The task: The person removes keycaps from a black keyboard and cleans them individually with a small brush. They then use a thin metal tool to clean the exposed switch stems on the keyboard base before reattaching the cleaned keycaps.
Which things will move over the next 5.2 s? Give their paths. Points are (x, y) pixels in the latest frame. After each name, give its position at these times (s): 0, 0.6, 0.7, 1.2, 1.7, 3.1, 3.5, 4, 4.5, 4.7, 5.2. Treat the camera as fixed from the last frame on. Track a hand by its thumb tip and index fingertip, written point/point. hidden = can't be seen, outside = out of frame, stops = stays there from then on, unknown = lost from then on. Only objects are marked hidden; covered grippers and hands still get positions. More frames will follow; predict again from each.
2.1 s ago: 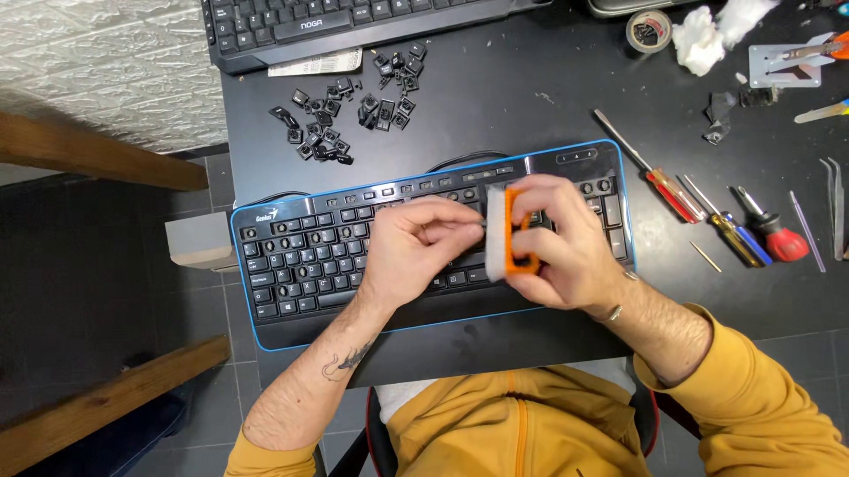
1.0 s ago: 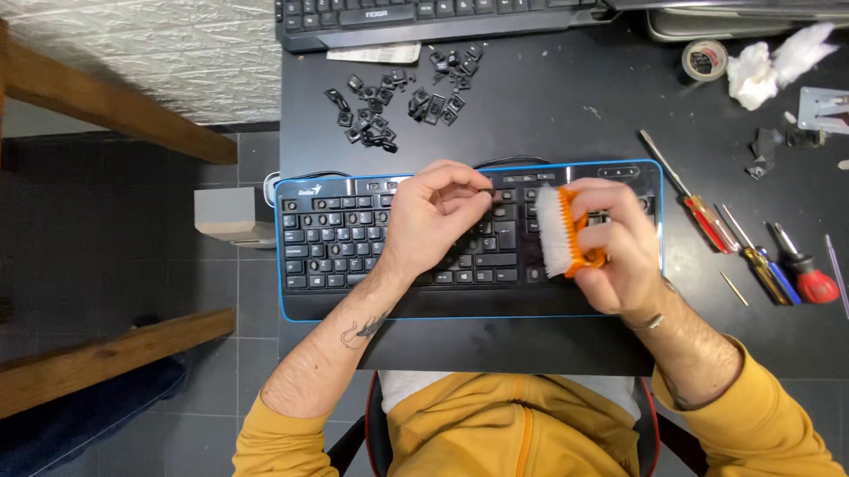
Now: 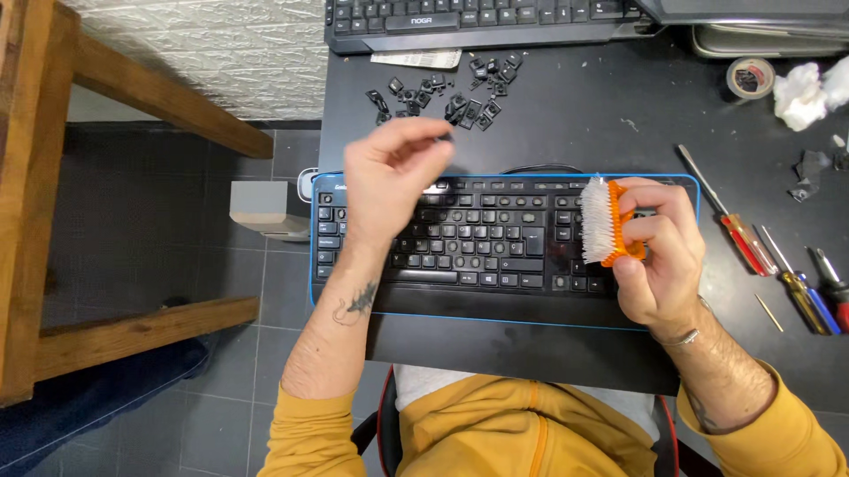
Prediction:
orange brush with white bristles: (609, 223) (629, 206) (626, 207) (619, 210) (620, 211) (601, 216) (607, 216) (606, 216) (601, 220) (595, 231) (643, 211)
black keycap: (446, 136) (403, 165) (401, 191) (455, 199) (453, 200) (454, 202) hidden hidden hidden hidden hidden
black keycap: hidden hidden hidden hidden hidden hidden hidden hidden (531, 193) (544, 201) (563, 246)
left hand: (450, 147)/(447, 127) (401, 171)/(404, 157) (400, 194)/(404, 179) (451, 204)/(456, 193) (451, 204)/(452, 196) (454, 210)/(455, 196) (376, 152)/(381, 126) (422, 157)/(442, 141) (530, 205)/(534, 177) (539, 212)/(546, 187) (558, 259)/(563, 241)
right hand: (629, 263)/(622, 242) (643, 233)/(641, 222) (641, 235)/(636, 223) (634, 238)/(629, 225) (632, 237)/(629, 228) (612, 239)/(616, 234) (616, 241)/(618, 234) (618, 239)/(622, 234) (589, 257)/(608, 245) (590, 268)/(602, 253) (626, 247)/(639, 233)

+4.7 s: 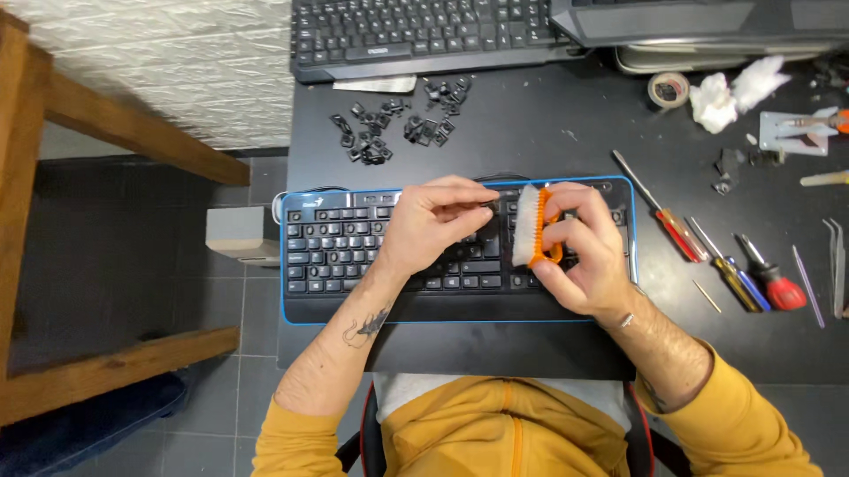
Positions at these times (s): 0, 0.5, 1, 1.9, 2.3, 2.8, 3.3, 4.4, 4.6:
orange brush with white bristles: (536, 227) (574, 206) (570, 209) (562, 196) (525, 261) (541, 205) (530, 247) (554, 189) (557, 204)
black keycap: (492, 204) (508, 242) (506, 235) (500, 226) (503, 221) (505, 225) (497, 212) (503, 220) (502, 218)
left hand: (489, 215)/(492, 192) (505, 254)/(507, 237) (499, 244)/(499, 225) (499, 235)/(501, 209) (497, 227)/(500, 210) (502, 233)/(502, 217) (492, 216)/(491, 201) (498, 226)/(500, 211) (497, 224)/(499, 209)
right hand: (532, 260)/(545, 247) (560, 238)/(575, 227) (551, 234)/(573, 232) (551, 215)/(568, 219) (520, 314)/(531, 277) (521, 220)/(543, 225) (526, 300)/(536, 265) (520, 206)/(549, 210) (541, 222)/(558, 225)

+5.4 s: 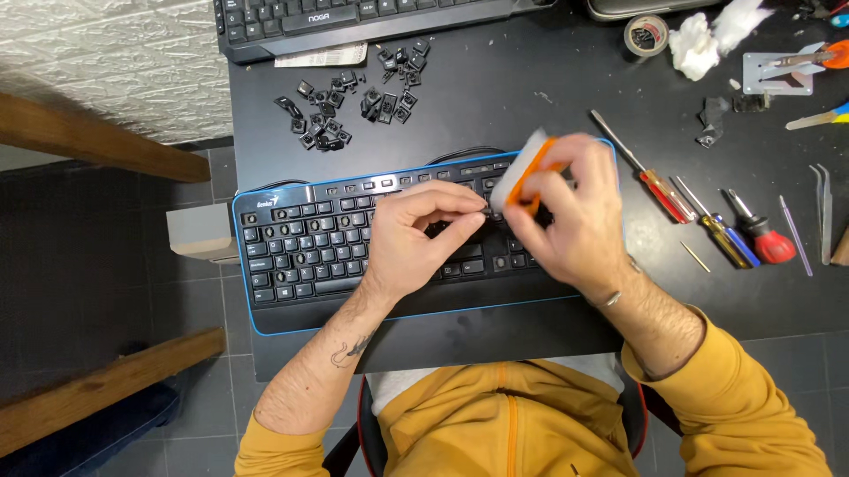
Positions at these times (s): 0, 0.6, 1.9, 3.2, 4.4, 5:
orange brush with white bristles: (527, 174) (529, 180) (553, 207) (550, 197) (543, 189) (523, 196)
black keycap: (486, 211) (486, 210) (464, 192) (475, 185) hidden hidden
black keycap: hidden hidden hidden hidden (325, 140) (443, 173)
left hand: (480, 218)/(482, 205) (483, 216)/(485, 203) (461, 202)/(464, 182) (472, 194)/(473, 186) (325, 156)/(326, 120) (434, 179)/(441, 161)
right hand: (511, 190)/(532, 199) (509, 211)/(531, 203) (581, 255)/(568, 221) (580, 239)/(570, 214) (565, 227)/(563, 210) (507, 245)/(534, 224)

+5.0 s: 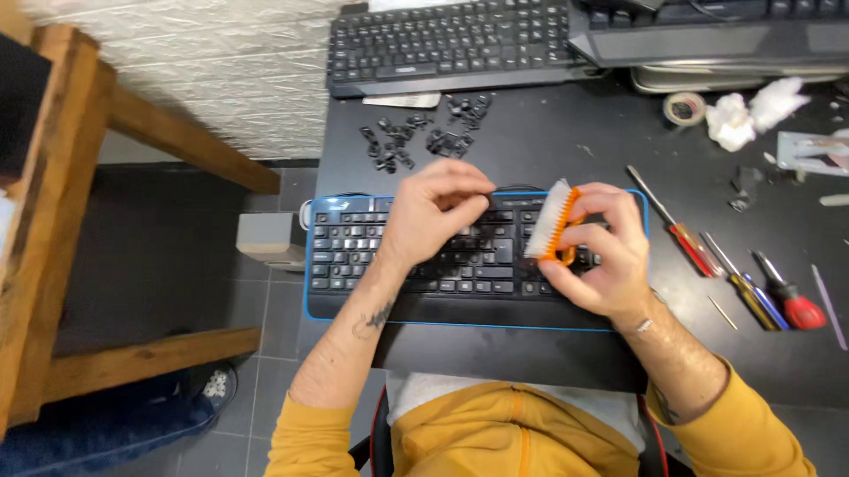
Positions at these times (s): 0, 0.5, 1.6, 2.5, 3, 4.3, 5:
orange brush with white bristles: (556, 224) (578, 198) (542, 218) stops
thin toothpick-like pick: (723, 313) (723, 313) (723, 313) (725, 308) (735, 306) (708, 327) (706, 328)
black keycap: (490, 195) (527, 227) (523, 227) (633, 317) (706, 312) (699, 306) (702, 306)
left hand: (481, 199)/(490, 184) (523, 236)/(522, 210) (524, 236)/(523, 217) (630, 324)/(644, 308) (702, 312)/(711, 307) (696, 306)/(701, 301) (699, 306)/(708, 301)
right hand: (536, 258)/(562, 245) (566, 207)/(584, 217) (525, 251)/(549, 196) (726, 317)/(738, 299) (752, 307)/(754, 312) (714, 318)/(717, 333) (713, 317)/(715, 337)

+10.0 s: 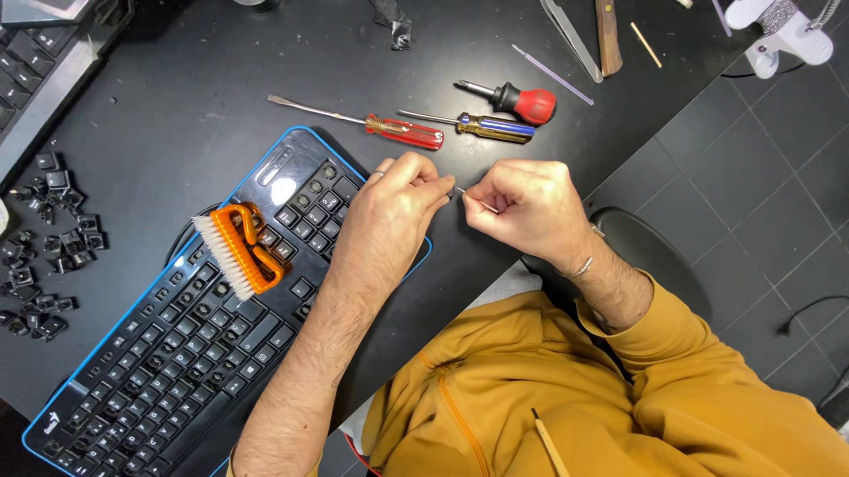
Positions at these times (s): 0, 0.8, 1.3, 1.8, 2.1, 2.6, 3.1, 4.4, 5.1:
right hand: (469, 196)/(476, 199) (464, 198)/(474, 204) (461, 202)/(473, 211) (461, 204)/(476, 216) (463, 202)/(479, 216) (462, 202)/(481, 219) (464, 200)/(481, 216) (466, 197)/(475, 209) (467, 197)/(474, 207)

